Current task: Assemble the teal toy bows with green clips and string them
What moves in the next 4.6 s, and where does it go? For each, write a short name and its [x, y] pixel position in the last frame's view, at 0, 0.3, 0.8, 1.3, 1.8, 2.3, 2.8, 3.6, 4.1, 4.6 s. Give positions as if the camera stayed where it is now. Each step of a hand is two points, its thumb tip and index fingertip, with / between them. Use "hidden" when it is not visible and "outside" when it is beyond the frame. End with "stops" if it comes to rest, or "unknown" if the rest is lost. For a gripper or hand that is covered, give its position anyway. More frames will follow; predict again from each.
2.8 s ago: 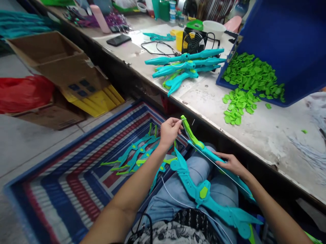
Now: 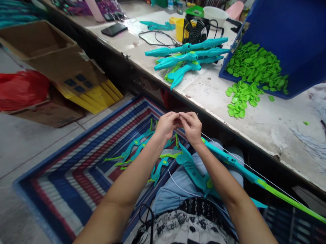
teal toy bow with green tips: [208, 185] [208, 185] [208, 185] [208, 185] [205, 189] [212, 195] [212, 194] [208, 200] [209, 201] [211, 200]
white bowstring: [244, 165] [248, 164] [246, 183] [218, 170] [201, 161] stops
white bowstring: [196, 195] [196, 195] [196, 195] [196, 195] [192, 206] [186, 210] [184, 207] [184, 206] [182, 207] [178, 208]
left hand: [181, 115]/[178, 116] [186, 120]/[185, 118] [185, 124]/[186, 124] [159, 162]/[159, 168] [167, 169]/[167, 173] [156, 151]/[159, 151] [155, 147]/[158, 150] [159, 146]/[161, 138] [160, 148]/[160, 136] [155, 142]/[154, 145]
right hand: [183, 116]/[178, 112] [185, 117]/[181, 117] [187, 123]/[184, 125] [175, 135]/[172, 134] [163, 160]/[162, 151] [171, 158]/[169, 150] [171, 158]/[169, 150] [168, 160]/[166, 151] [170, 159]/[168, 149] [172, 157]/[171, 148]

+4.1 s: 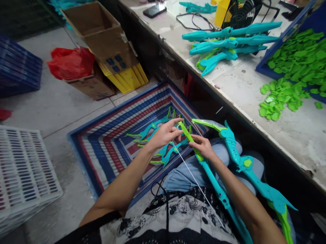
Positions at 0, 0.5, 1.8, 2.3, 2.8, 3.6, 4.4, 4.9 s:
teal toy bow with green tips: [221, 192] [221, 193] [221, 192] hidden hidden [231, 189] [227, 200] [229, 203]
white bowstring: [200, 188] [196, 186] [206, 183] [216, 169] [237, 192] [229, 189] [207, 188] [209, 192]
left hand: [184, 130]/[184, 121] [180, 124]/[177, 127] [190, 123]/[186, 121] unknown
right hand: [189, 144]/[187, 136] [191, 143]/[190, 135] [191, 123]/[188, 120] [230, 96]/[227, 97] [194, 120]/[193, 123] [196, 117]/[191, 115] [195, 126]/[193, 130] [209, 140]/[206, 138]

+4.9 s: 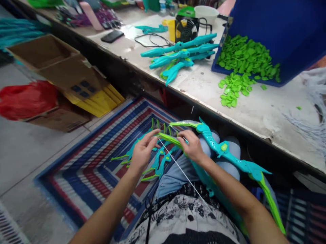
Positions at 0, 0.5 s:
left hand: [156, 139]/[157, 134] [207, 172]/[211, 170]
right hand: [182, 137]/[181, 136] [218, 151]/[218, 147]

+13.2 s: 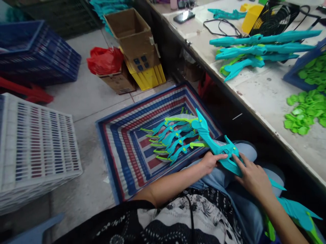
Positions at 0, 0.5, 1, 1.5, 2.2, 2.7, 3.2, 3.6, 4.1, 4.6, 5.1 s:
teal toy bow with green tips: [228, 150] [247, 161] [315, 154] [295, 169] [253, 169] [252, 168] [253, 164] [267, 176] [264, 177] [266, 178] [261, 176]
teal toy bow with green tips: [235, 167] [253, 180] [307, 188] [307, 198] [244, 181] [247, 205] stops
small green clip: hidden hidden hidden hidden hidden hidden [301, 135] [313, 164] [310, 177] [267, 180] [257, 177]
left hand: [230, 156]/[227, 153] [240, 173]/[235, 170] outside/[310, 169] [270, 182]/[276, 170] [247, 172]/[258, 168] [255, 183]/[267, 171] [248, 172]/[263, 165] [269, 179]/[259, 172] [273, 177]/[261, 173] [270, 177]/[263, 174] [268, 180]/[260, 171]
right hand: [239, 171]/[233, 154] [255, 181]/[251, 165] [293, 177]/[308, 157] unknown

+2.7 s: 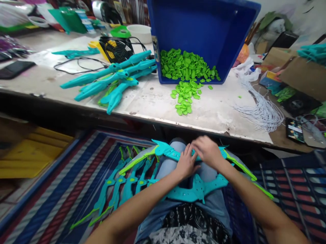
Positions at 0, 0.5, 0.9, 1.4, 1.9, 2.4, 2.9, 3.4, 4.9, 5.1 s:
teal toy bow with green tips: [190, 157] [188, 152] [197, 155] [198, 156] [198, 156] [198, 156] [197, 159] [195, 154] [192, 155] [194, 154]
small green clip: hidden [189, 114] [208, 125] [208, 135] [198, 158] [197, 159] [197, 164] hidden hidden hidden
small green clip: hidden hidden hidden hidden hidden hidden hidden [201, 121] [193, 155] [194, 155]
left hand: [198, 165]/[197, 149] [190, 161]/[194, 148] [198, 156]/[193, 156] [199, 152]/[196, 154] [199, 153]/[198, 153] [199, 156]/[196, 152] [198, 163]/[197, 152] [194, 162]/[197, 151] [196, 152]/[193, 150] [196, 151]/[195, 146]
right hand: [190, 137]/[188, 136] [189, 115]/[189, 119] [212, 122]/[211, 123] [206, 140]/[204, 136] [197, 161]/[195, 158] [194, 160]/[199, 149] [195, 113]/[195, 114] [201, 121]/[200, 120] [193, 157]/[192, 146] [190, 132]/[190, 131]

